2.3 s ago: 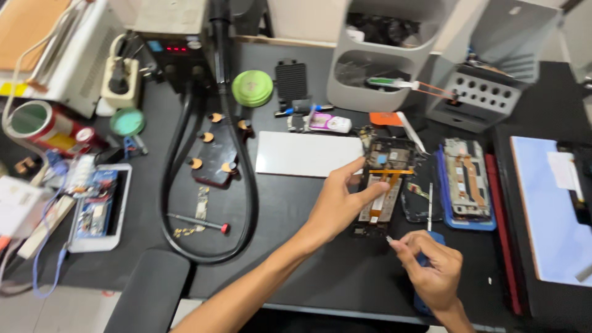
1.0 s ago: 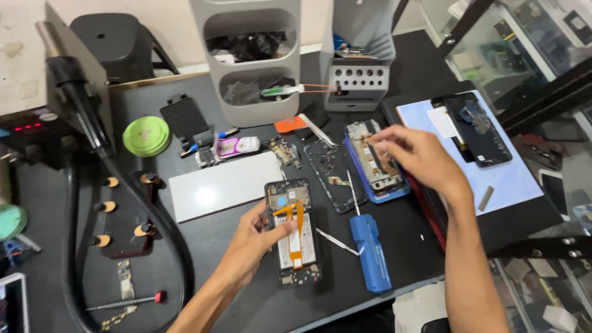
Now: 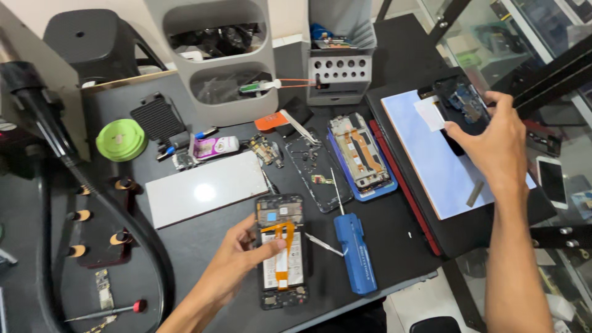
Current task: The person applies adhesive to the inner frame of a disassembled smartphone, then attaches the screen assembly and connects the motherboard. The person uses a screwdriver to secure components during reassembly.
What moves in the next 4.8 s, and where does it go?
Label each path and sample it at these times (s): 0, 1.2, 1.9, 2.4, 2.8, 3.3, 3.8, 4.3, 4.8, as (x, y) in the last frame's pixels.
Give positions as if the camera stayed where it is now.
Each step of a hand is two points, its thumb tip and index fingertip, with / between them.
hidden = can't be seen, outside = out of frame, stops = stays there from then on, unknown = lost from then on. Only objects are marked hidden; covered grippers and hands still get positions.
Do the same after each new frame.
open smartphone frame with battery and orange flex cables: (282, 252) (171, 272) (203, 282) (237, 303) (238, 298) (235, 299) (235, 298) (238, 296) (234, 300)
black phone back cover: (465, 111) (174, 295) (166, 332) stops
blue phone motherboard: (465, 104) (226, 253) (252, 223) (232, 240) (225, 261) (226, 262) stops
left hand: (283, 243)/(286, 223) (167, 269)/(168, 241) (200, 278)/(204, 251) (237, 305)/(238, 262) (238, 304)/(236, 260) (235, 303)/(233, 258) (234, 299)/(235, 258) (211, 283)/(233, 256) (210, 277)/(235, 266)
right hand: (446, 127)/(487, 96) (228, 286)/(235, 240) (246, 232)/(247, 222) (246, 245)/(236, 225) (240, 257)/(235, 248) (243, 253)/(235, 248) (243, 252)/(235, 248) (239, 253)/(242, 237) (231, 260)/(238, 235)

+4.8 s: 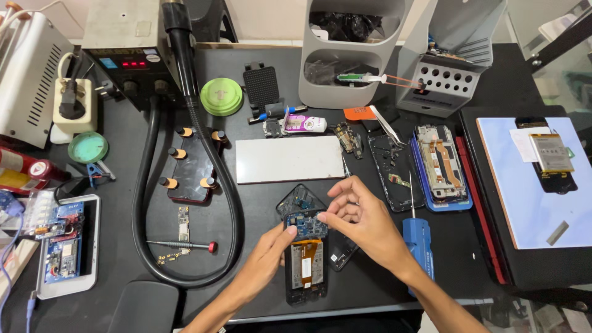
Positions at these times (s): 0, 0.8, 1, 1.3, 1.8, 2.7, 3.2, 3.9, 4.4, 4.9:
blue phone motherboard: (306, 225) (303, 223) (305, 224) (311, 219) (317, 236) (316, 235) (315, 230) (313, 240) (300, 210) (303, 219)
left hand: (292, 229)/(310, 228) (288, 226)/(304, 236) (290, 228)/(307, 236) (314, 259)/(316, 229) (311, 259)/(307, 247) (315, 266)/(313, 239) (306, 252)/(315, 230) (306, 257)/(311, 248) (296, 231)/(304, 221) (300, 240)/(306, 223)
right hand: (321, 219)/(331, 198) (316, 225)/(311, 220) (318, 225)/(315, 224) (328, 221)/(323, 216) (322, 256)/(316, 236) (325, 248)/(319, 235) (322, 246)/(317, 234) (320, 257)/(312, 241) (331, 229)/(313, 223) (328, 232)/(317, 235)

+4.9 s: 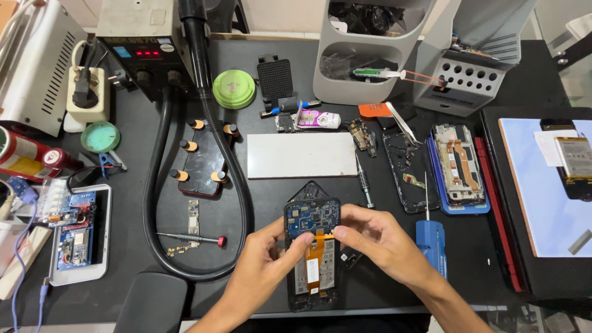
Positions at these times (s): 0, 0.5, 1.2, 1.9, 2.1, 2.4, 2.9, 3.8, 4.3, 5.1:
open smartphone frame with battery and orange flex cables: (313, 254) (294, 227) (293, 204) (285, 242) (279, 234) (282, 237) (298, 253) (307, 261) (312, 265) (307, 268)
blue phone motherboard: (312, 217) (283, 187) (262, 181) (284, 279) (282, 270) (284, 273) (292, 291) (299, 297) (304, 303) (299, 305)
small blue charging sub-board: (317, 205) (317, 205) (317, 205) (317, 205) (314, 205) (314, 203) (325, 209) (317, 220) (315, 223) (311, 225)
left hand: (308, 239)/(315, 222) (289, 226)/(292, 204) (279, 207)/(278, 190) (285, 226)/(289, 209) (276, 219)/(279, 205) (281, 221)/(286, 205) (300, 227)/(307, 216) (313, 236)/(321, 224) (315, 240)/(321, 224) (311, 241)/(319, 227)
right hand: (338, 232)/(326, 235) (358, 200)/(346, 191) (315, 234)/(313, 211) (328, 214)/(329, 204) (318, 220)/(322, 203) (323, 212)/(327, 206) (339, 217)/(334, 210) (333, 224)/(327, 214) (331, 223)/(330, 215) (320, 240)/(323, 221)

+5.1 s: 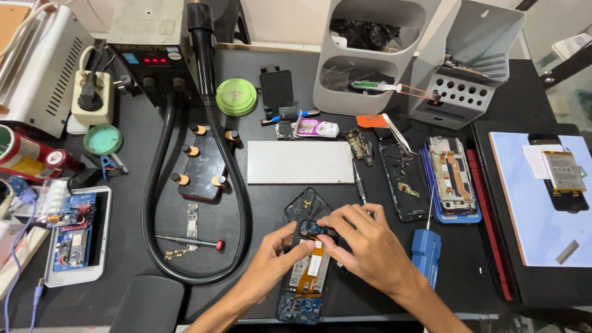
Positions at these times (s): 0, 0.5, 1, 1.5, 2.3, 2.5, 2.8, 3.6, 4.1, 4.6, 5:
small blue charging sub-board: (314, 228) (308, 231) (311, 233) stops
left hand: (311, 245)/(319, 232) (293, 238)/(298, 224) (296, 235)/(304, 226) (300, 235)/(314, 234) (305, 239)/(312, 245) (305, 239)/(316, 243) (304, 239)/(311, 248) (305, 243)/(315, 242) (314, 253)/(319, 250) stops
right hand: (321, 244)/(324, 226) (320, 249)/(318, 233) (322, 251)/(321, 239) (325, 253)/(325, 243) (326, 245)/(317, 237) (324, 241)/(318, 241) (324, 239)/(320, 236) (319, 242)/(315, 240) stops

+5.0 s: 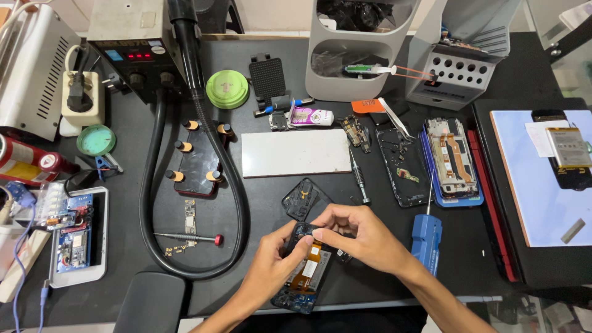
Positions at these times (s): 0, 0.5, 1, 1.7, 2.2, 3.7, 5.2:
open smartphone frame with battery and orange flex cables: (305, 268) (307, 267) (306, 266) (305, 275) (308, 274) (317, 282) (311, 184)
blue phone motherboard: (294, 301) (296, 298) (298, 298) (294, 317) (302, 313) (308, 327) (276, 165)
small blue charging sub-board: (309, 229) (308, 228) (307, 227) (310, 228) (313, 225) (328, 231) (355, 207)
left hand: (311, 240)/(314, 243) (309, 238)/(314, 241) (311, 235)/(316, 234) (313, 235)/(313, 242) (314, 246)/(309, 237) (322, 257)/(331, 224) (279, 204)/(295, 213)
right hand: (317, 235)/(311, 234) (317, 233)/(312, 233) (317, 233)/(311, 230) (327, 231)/(321, 216) (334, 230)/(333, 218) (389, 195)/(400, 204) (353, 193)/(336, 184)

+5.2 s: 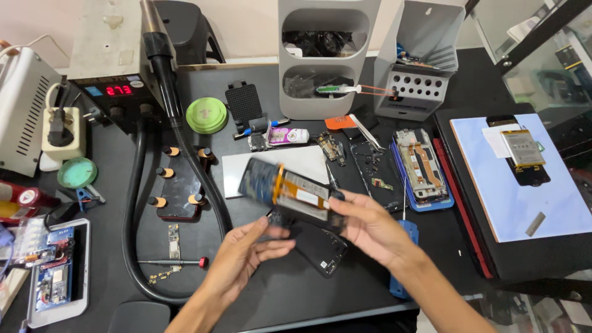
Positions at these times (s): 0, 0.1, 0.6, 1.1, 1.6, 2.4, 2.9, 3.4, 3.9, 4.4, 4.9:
open smartphone frame with battery and orange flex cables: (294, 196) (290, 195) (264, 201) (236, 190) (244, 192) (260, 200) (273, 205) (275, 210) (269, 207) (274, 209) (268, 208)
blue phone motherboard: (260, 180) (266, 167) (260, 169) (223, 158) (230, 162) (248, 169) (263, 173) (268, 177) (259, 174) (265, 175) (257, 175)
small blue charging sub-board: (337, 215) (315, 227) (268, 241) (251, 227) (259, 226) (275, 236) (283, 243) (282, 249) hidden hidden hidden
small black speaker module: hidden hidden hidden (287, 210) (286, 206) (291, 208) (308, 219) (290, 227) (277, 244) stops
left hand: (264, 218)/(282, 226) (269, 230)/(278, 207) (263, 216)/(251, 192) (240, 205)/(241, 186) (248, 212)/(249, 188) (268, 227)/(265, 195) (270, 242)/(272, 197) (278, 234)/(279, 204) (263, 232)/(272, 200) (262, 249)/(270, 200) (267, 250)/(269, 199)
right hand: (334, 202)/(318, 195) (322, 212)/(310, 202) (324, 216)/(317, 204) (311, 223)/(291, 209) (303, 226)/(303, 213) (330, 218)/(320, 195) (311, 226)/(314, 208) (300, 241)/(292, 224) (307, 253)/(291, 239) (303, 258)/(285, 245) (303, 252)/(283, 238)

